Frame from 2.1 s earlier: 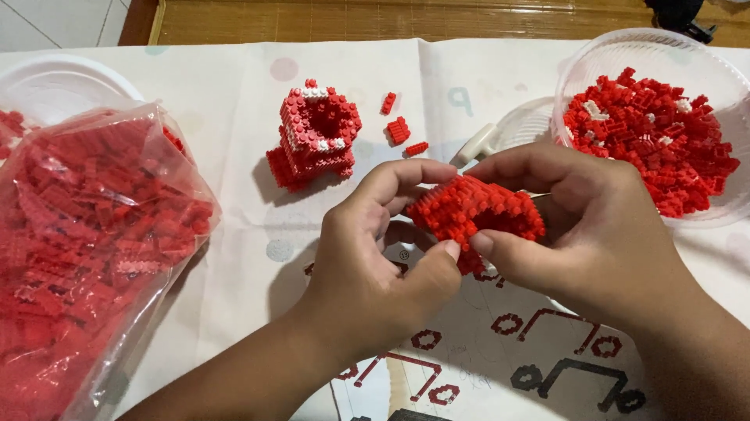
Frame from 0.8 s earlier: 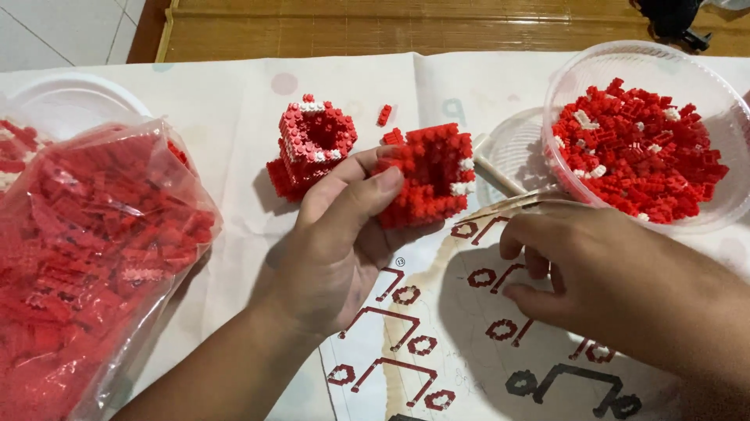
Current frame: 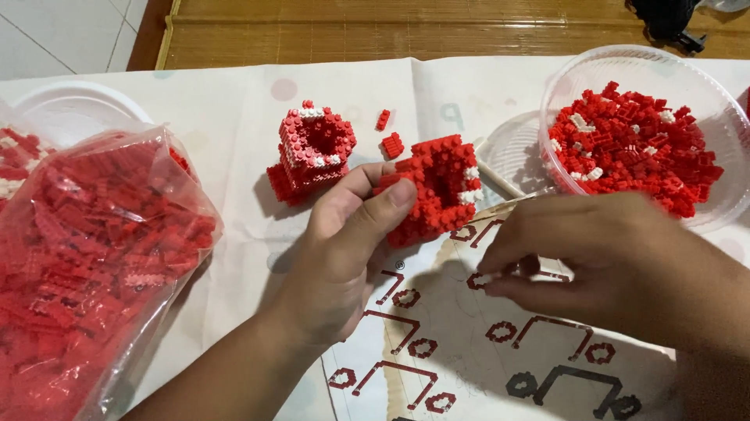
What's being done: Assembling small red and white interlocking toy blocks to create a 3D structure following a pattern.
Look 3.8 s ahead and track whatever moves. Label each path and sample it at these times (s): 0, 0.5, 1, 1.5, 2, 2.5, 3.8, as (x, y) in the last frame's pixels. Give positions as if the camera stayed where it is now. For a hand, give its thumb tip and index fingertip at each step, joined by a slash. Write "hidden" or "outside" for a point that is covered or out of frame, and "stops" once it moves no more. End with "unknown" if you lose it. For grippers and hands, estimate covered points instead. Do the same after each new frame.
hollow red and white block assembly: (431, 188) (459, 213) (457, 212) (449, 211) (452, 210) (453, 211) (457, 216)
tiny white block: (483, 280) (487, 243) (483, 240) (473, 242) (474, 247) (477, 247) (473, 253)
left hand: (397, 181)/(416, 176) (420, 200)/(444, 209) (416, 201)/(439, 197) (405, 198)/(435, 197) (405, 199)/(431, 195) (410, 201)/(431, 197) (413, 194)/(439, 195)
right hand: (492, 311)/(483, 283) (483, 268)/(498, 229) (484, 272)/(490, 231) (480, 273)/(482, 234) (482, 268)/(489, 234) (481, 263)/(490, 231) (476, 266)/(482, 233)

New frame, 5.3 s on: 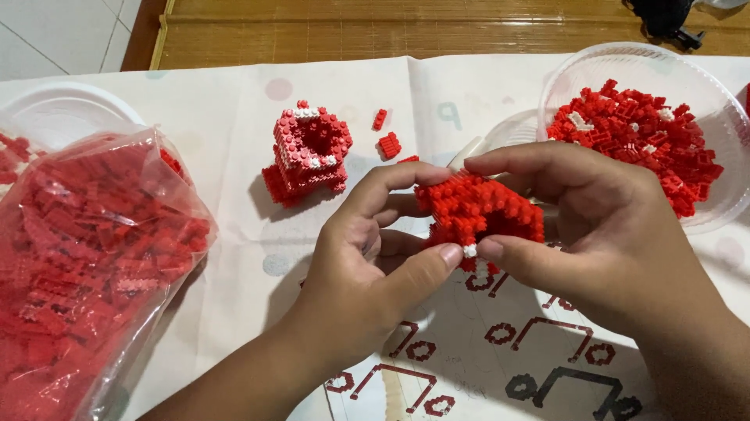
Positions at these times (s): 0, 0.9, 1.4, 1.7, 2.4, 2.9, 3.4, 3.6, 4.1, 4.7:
hollow red and white block assembly: (477, 215) (469, 214) (469, 201) (467, 206) (419, 181) (421, 188) (428, 190) (426, 192) (426, 192) (416, 187)
tiny white block: (470, 250) (459, 244) (464, 225) (441, 213) (393, 189) (396, 193) (406, 197) (405, 199) (409, 195) (396, 193)
left hand: (451, 253)/(441, 177) (442, 248)/(436, 182) (438, 236)/(425, 173) (449, 259)/(430, 175) (386, 200)/(390, 141) (391, 205)/(396, 152) (400, 214)/(398, 153) (400, 217)/(399, 155) (404, 215)/(403, 160) (393, 209)/(384, 156)
right hand: (482, 251)/(473, 170) (471, 244)/(462, 170) (480, 227)/(473, 158) (478, 241)/(466, 167) (626, 153)/(626, 133) (580, 172)/(563, 152) (563, 174)/(553, 158) (557, 172)/(566, 151) (576, 144)/(573, 123) (633, 135)/(641, 103)

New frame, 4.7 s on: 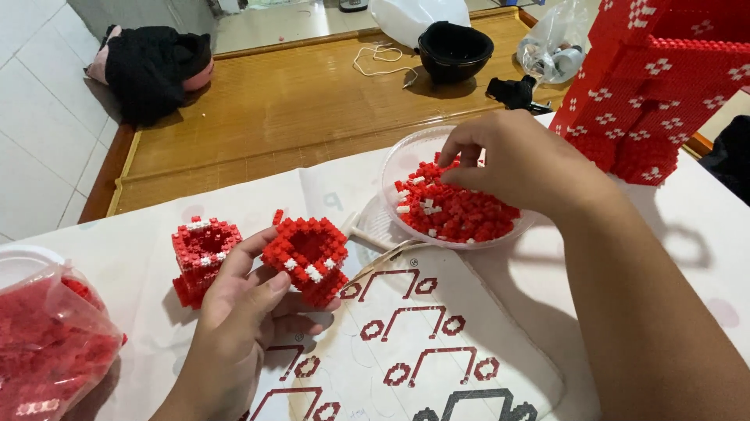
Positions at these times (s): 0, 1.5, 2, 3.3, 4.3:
right hand: (446, 180)/(446, 159) (433, 190)/(428, 179) (457, 205)/(454, 197) (499, 159)/(497, 157) (491, 190)/(481, 182)

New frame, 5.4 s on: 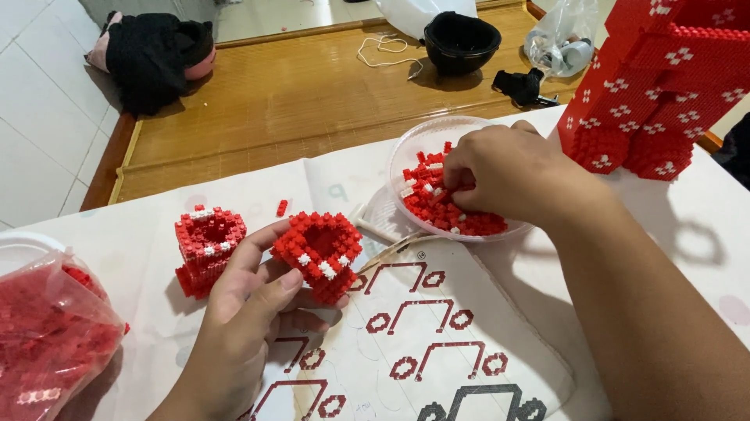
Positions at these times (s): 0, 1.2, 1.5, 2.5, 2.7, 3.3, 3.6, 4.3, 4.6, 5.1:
hollow red and white block assembly: (319, 251) (305, 235) (300, 235) (293, 243) stops
tiny white block: (304, 260) (313, 261) (314, 265) (311, 274) stops
left hand: (292, 270)/(293, 231) (298, 272)/(278, 216) (294, 285)/(256, 204) (300, 296)/(257, 218) (299, 298)/(254, 218) (298, 296)/(256, 225) (305, 296)/(258, 229) (313, 293)/(264, 227) (310, 293)/(261, 233) (309, 289)/(260, 226)
right hand: (459, 200)/(454, 189) (331, 289)/(326, 252) (340, 288)/(343, 254) (337, 298)/(335, 266) (333, 296)/(332, 268) (324, 289)/(329, 261) (326, 291)/(326, 262) (334, 288)/(328, 258) (329, 291)/(325, 260) (327, 285)/(329, 257)

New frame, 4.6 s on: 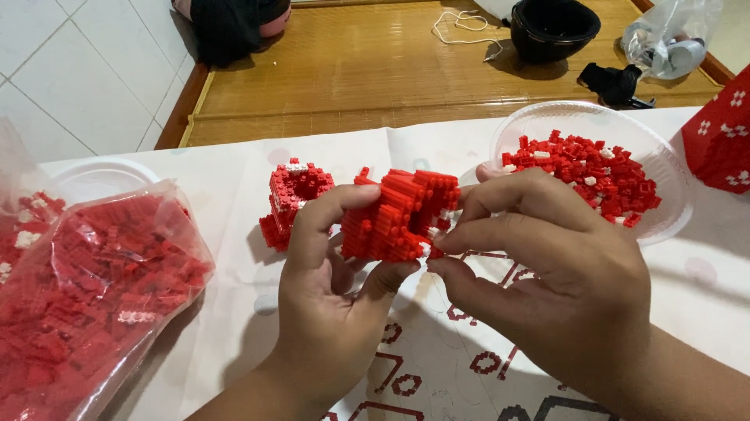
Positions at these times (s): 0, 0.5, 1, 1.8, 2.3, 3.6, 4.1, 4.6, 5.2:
hollow red and white block assembly: (400, 215) (403, 211) (404, 212) (406, 215) (431, 225) (448, 243) stops
tiny white block: (424, 249) (422, 244) (424, 244) (427, 247) (417, 243) (438, 270) stops
tiny red block: (436, 253) (434, 249) (435, 249) (437, 251) (425, 255) (443, 283) (440, 281) stops
left hand: (415, 267)/(375, 195) (419, 263)/(371, 188) (417, 266)/(369, 188) (420, 267)/(377, 191) (403, 245)/(405, 174) (427, 285)/(428, 202) (422, 283)/(427, 206) (424, 274)/(428, 203) (423, 281)/(427, 202)
right hand: (441, 270)/(448, 235) (440, 263)/(452, 233) (443, 263)/(452, 231) (442, 264)/(451, 232) (476, 227)/(483, 162) (460, 281)/(427, 205) (456, 277)/(435, 209) (453, 274)/(431, 206) (461, 266)/(438, 196)

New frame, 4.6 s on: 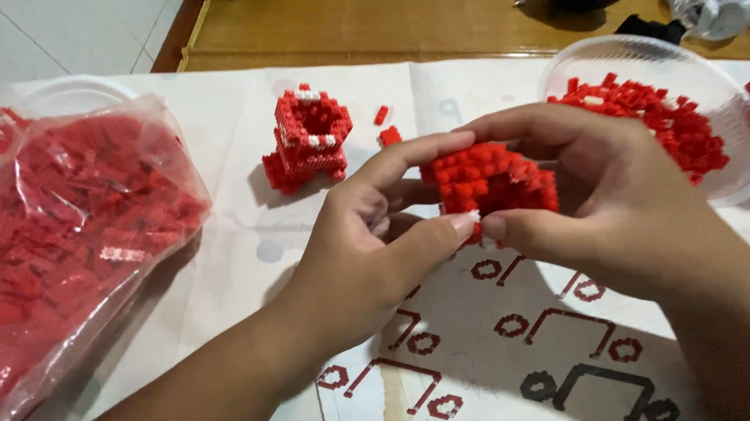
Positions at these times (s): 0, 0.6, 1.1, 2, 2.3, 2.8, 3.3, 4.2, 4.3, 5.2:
hollow red and white block assembly: (487, 187) (489, 189) (485, 197) (460, 150) (446, 144) (536, 69) (468, 91) (451, 80) (434, 61) (503, 117)
tiny white block: (472, 216) (474, 217) (472, 224) hidden hidden hidden (441, 103) hidden hidden hidden
tiny red block: (476, 229) (478, 230) (475, 237) hidden hidden hidden (451, 118) hidden hidden hidden
tiny red block: hidden hidden hidden hidden hidden hidden hidden (552, 235) (515, 330) (502, 302)
left hand: (461, 224)/(467, 143) (462, 232)/(468, 140) (461, 239)/(470, 151) (419, 169)/(421, 107) (439, 178)/(417, 106) (529, 113)/(502, 12) (434, 92)/(427, 53) (447, 89)/(420, 52) (423, 67)/(401, 30) (477, 142)/(474, 119)
right hand: (490, 228)/(468, 148) (498, 220)/(476, 138) (494, 225)/(471, 146) (526, 156)/(519, 116) (635, 54)/(630, 44) (645, 116)/(645, 94) (610, 138)/(599, 105) (573, 219)/(561, 213) (537, 323)/(524, 316) (511, 327)/(496, 300)

